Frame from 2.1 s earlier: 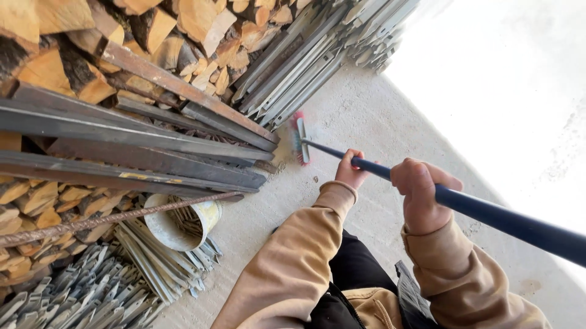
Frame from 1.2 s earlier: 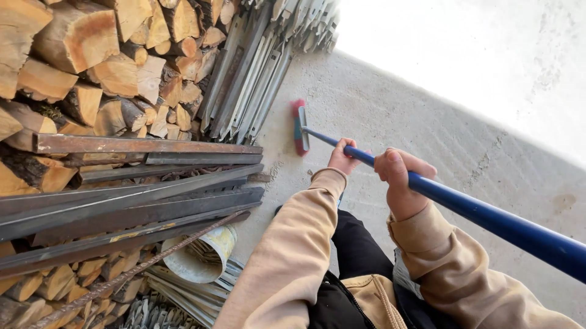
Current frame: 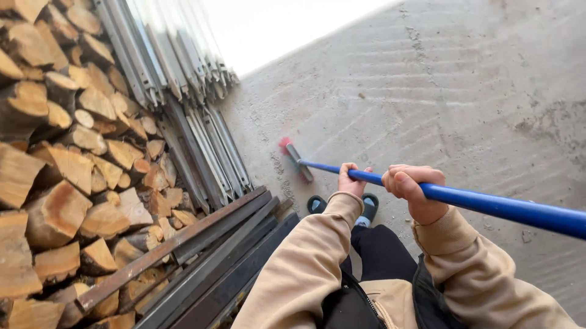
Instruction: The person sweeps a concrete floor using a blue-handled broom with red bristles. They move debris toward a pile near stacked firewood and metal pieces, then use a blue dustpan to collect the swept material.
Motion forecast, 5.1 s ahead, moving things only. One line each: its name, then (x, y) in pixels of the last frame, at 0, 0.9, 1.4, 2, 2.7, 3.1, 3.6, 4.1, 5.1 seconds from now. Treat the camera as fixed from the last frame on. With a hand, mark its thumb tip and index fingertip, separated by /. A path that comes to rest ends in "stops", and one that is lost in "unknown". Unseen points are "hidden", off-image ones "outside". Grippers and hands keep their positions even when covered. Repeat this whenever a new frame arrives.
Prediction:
blue-handled broom with red bristles: (371, 178) (485, 307) outside outside outside outside outside outside outside
left hand: (369, 168)/(358, 170) (428, 242)/(431, 236) (438, 319)/(442, 315) outside outside outside outside outside outside
right hand: (397, 169)/(404, 202) (540, 297)/(511, 318) outside outside outside outside outside outside outside

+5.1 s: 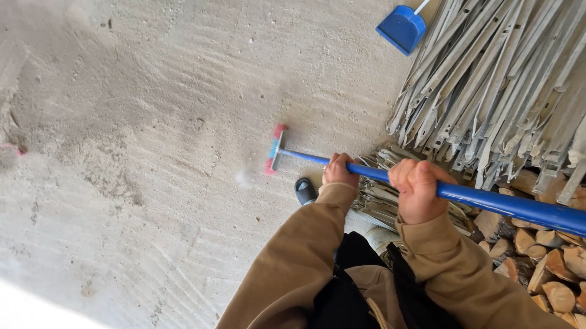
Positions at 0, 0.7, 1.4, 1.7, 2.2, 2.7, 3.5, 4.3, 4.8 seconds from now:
blue-handled broom with red bristles: (374, 174) (353, 160) (358, 127) (376, 101) (394, 65) (428, 26) (423, 6) (389, 1) (354, 20)
left hand: (359, 162)/(352, 168) (341, 152)/(335, 158) (355, 127)/(349, 129) (358, 106)/(352, 114) (383, 76)/(376, 87) (408, 40)/(405, 53) (407, 20)/(404, 34) (383, 22)/(375, 32) (338, 43)/(334, 53)
right hand: (424, 163)/(416, 195) (398, 140)/(390, 176) (393, 94)/(389, 132) (426, 50)/(423, 94) outside/(440, 41) outside outside outside outside

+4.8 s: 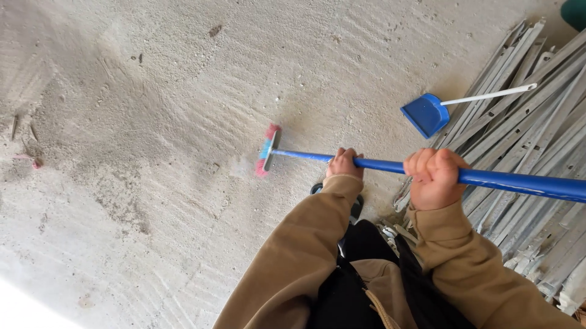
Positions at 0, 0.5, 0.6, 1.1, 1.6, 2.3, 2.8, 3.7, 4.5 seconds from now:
blue-handled broom with red bristles: (383, 165) (390, 138) (378, 142) (414, 86) (409, 90) (361, 65) (339, 47) (324, 37) (275, 76)
left hand: (362, 157)/(358, 163) (384, 132)/(376, 138) (367, 136)/(360, 143) (407, 85)/(400, 96) (371, 89)/(364, 99) (366, 71)/(357, 77) (347, 53)/(339, 61) (336, 45)/(328, 49) (290, 42)/(290, 54)
right hand: (444, 150)/(436, 182) (434, 115)/(432, 153) (417, 115)/(417, 148) (441, 50)/(442, 79) (385, 72)/(381, 86) (373, 34)/(376, 53) (343, 11)/(357, 36) (319, 0)/(326, 23) (308, 60)/(289, 44)

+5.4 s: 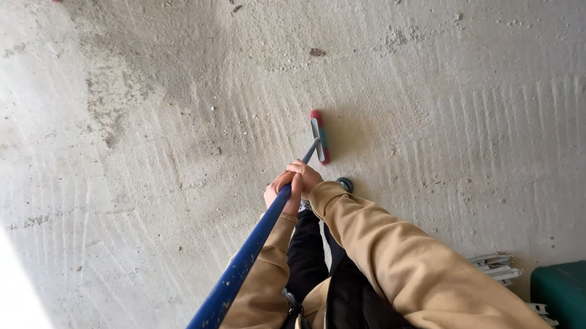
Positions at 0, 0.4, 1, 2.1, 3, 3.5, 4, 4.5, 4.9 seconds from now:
blue-handled broom with red bristles: (284, 195) (304, 187) (252, 188) (258, 182) (285, 141) (288, 124) (282, 116) (240, 120) (245, 96)
left hand: (300, 174)/(301, 185) (321, 171)/(318, 180) (254, 163)/(260, 175) (256, 156)/(263, 169) (290, 111)/(293, 121) (291, 91)/(294, 96) (286, 85)/(291, 93) (233, 85)/(237, 94) (241, 61)/(244, 65)
right hand: (290, 184)/(290, 180) (318, 175)/(316, 171) (259, 172)/(258, 171) (266, 163)/(267, 165) (290, 128)/(291, 127) (295, 112)/(294, 112) (287, 99)/(287, 100) (244, 107)/(247, 107) (261, 83)/(260, 81)

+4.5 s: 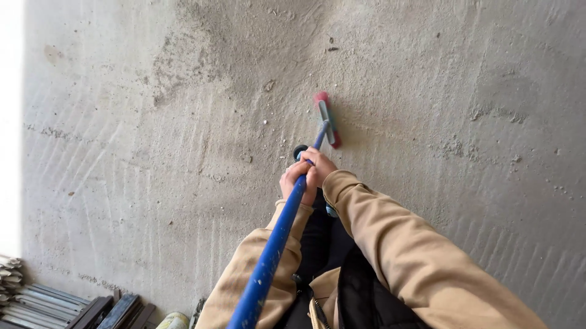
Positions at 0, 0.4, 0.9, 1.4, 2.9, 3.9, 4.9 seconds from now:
blue-handled broom with red bristles: (300, 186) (314, 163) (279, 147) (317, 139) (306, 86) (287, 60) (273, 57)
left hand: (315, 166)/(315, 175) (331, 145)/(332, 150) (289, 120)/(290, 128) (325, 110)/(324, 119) (313, 46)/(316, 54) (291, 16)/(293, 25) (279, 28)/(283, 35)
right hand: (306, 167)/(308, 167) (330, 150)/(330, 150) (281, 135)/(284, 137) (328, 132)/(331, 132) (303, 83)/(305, 82) (296, 60)/(299, 61) (289, 54)/(292, 54)

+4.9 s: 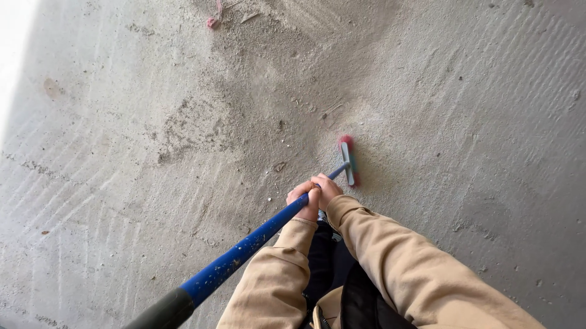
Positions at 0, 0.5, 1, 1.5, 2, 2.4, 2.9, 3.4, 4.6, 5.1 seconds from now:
blue-handled broom with red bristles: (301, 202) (302, 198) (290, 191) (303, 194) (313, 189) (310, 182) (322, 177) (329, 175) (332, 159) (340, 157)
left hand: (314, 190)/(316, 197) (317, 187)/(319, 194) (300, 177)/(303, 185) (318, 180)/(321, 187) (327, 173)/(330, 181) (322, 164)/(327, 172) (339, 163)/(340, 170) (345, 159)/(347, 166) (345, 138)/(347, 146) (358, 139)/(361, 145)
right hand: (314, 191)/(316, 192) (308, 183)/(311, 184) (293, 173)/(297, 173) (314, 181)/(317, 184) (324, 174)/(326, 176) (311, 162)/(313, 162) (336, 172)/(339, 171) (334, 159)/(336, 160) (325, 140)/(327, 143) (349, 145)/(353, 148)

